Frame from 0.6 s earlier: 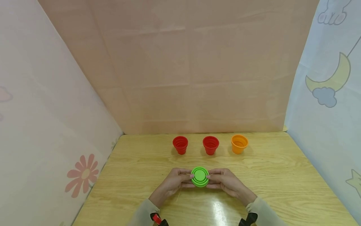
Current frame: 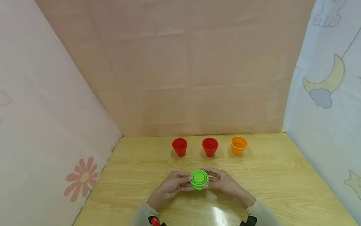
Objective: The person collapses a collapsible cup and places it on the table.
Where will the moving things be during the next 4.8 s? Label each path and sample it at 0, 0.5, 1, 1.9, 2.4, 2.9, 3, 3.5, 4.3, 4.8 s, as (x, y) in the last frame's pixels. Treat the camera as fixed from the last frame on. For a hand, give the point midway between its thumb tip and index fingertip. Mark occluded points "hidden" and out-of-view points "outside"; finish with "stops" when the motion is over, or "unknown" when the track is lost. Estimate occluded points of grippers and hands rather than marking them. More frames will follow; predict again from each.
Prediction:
green collapsible cup: (199, 180) (200, 179) (200, 178) (199, 181) (198, 182) (197, 183) (197, 182) (190, 176) (165, 161) (155, 155)
left hand: (197, 181) (198, 180) (198, 181) (196, 182) (195, 183) (194, 183) (194, 183) (185, 176) (161, 161) (151, 155)
right hand: (205, 180) (207, 179) (208, 180) (209, 178) (208, 184) (208, 184) (207, 184) (199, 176) (172, 162) (161, 155)

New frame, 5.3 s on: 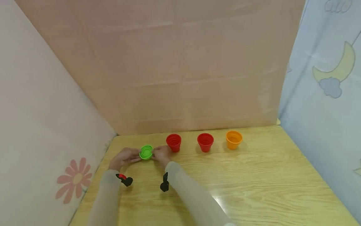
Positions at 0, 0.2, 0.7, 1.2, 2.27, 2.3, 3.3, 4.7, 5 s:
red collapsible cup: (174, 143) (174, 143) (174, 143) (174, 143) (174, 143) (174, 143) (174, 143) (178, 147) (182, 153)
left hand: (143, 153) (143, 152) (143, 152) (141, 150) (155, 142) (156, 141) (172, 144) (178, 149) (183, 155)
right hand: (153, 152) (155, 152) (156, 152) (158, 155) (176, 141) (177, 141) (179, 143) (183, 148) (188, 154)

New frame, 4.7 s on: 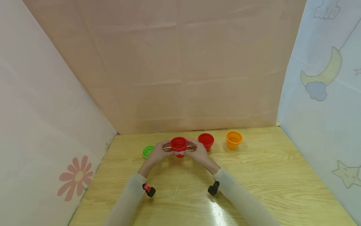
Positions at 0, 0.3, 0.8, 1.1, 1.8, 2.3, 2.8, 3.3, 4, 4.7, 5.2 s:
red collapsible cup: (179, 146) (183, 152) (193, 162) (198, 171) (197, 167) (197, 164) (196, 161) (194, 163) (193, 170) stops
left hand: (179, 149) (184, 154) (194, 165) (198, 174) (197, 170) (197, 165) (194, 159) (193, 160) (192, 166) (193, 170) (192, 166)
right hand: (184, 148) (189, 153) (199, 164) (203, 173) (203, 170) (202, 165) (202, 162) (202, 162) (202, 162) (203, 163) (203, 166)

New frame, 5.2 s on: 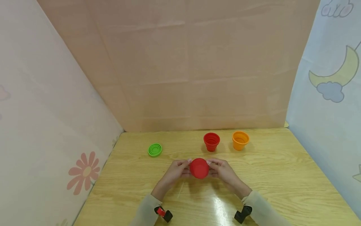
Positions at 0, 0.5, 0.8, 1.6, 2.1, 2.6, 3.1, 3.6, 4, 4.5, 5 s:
left hand: (197, 165) (198, 167) (197, 165) (199, 162) (201, 162) (200, 166) stops

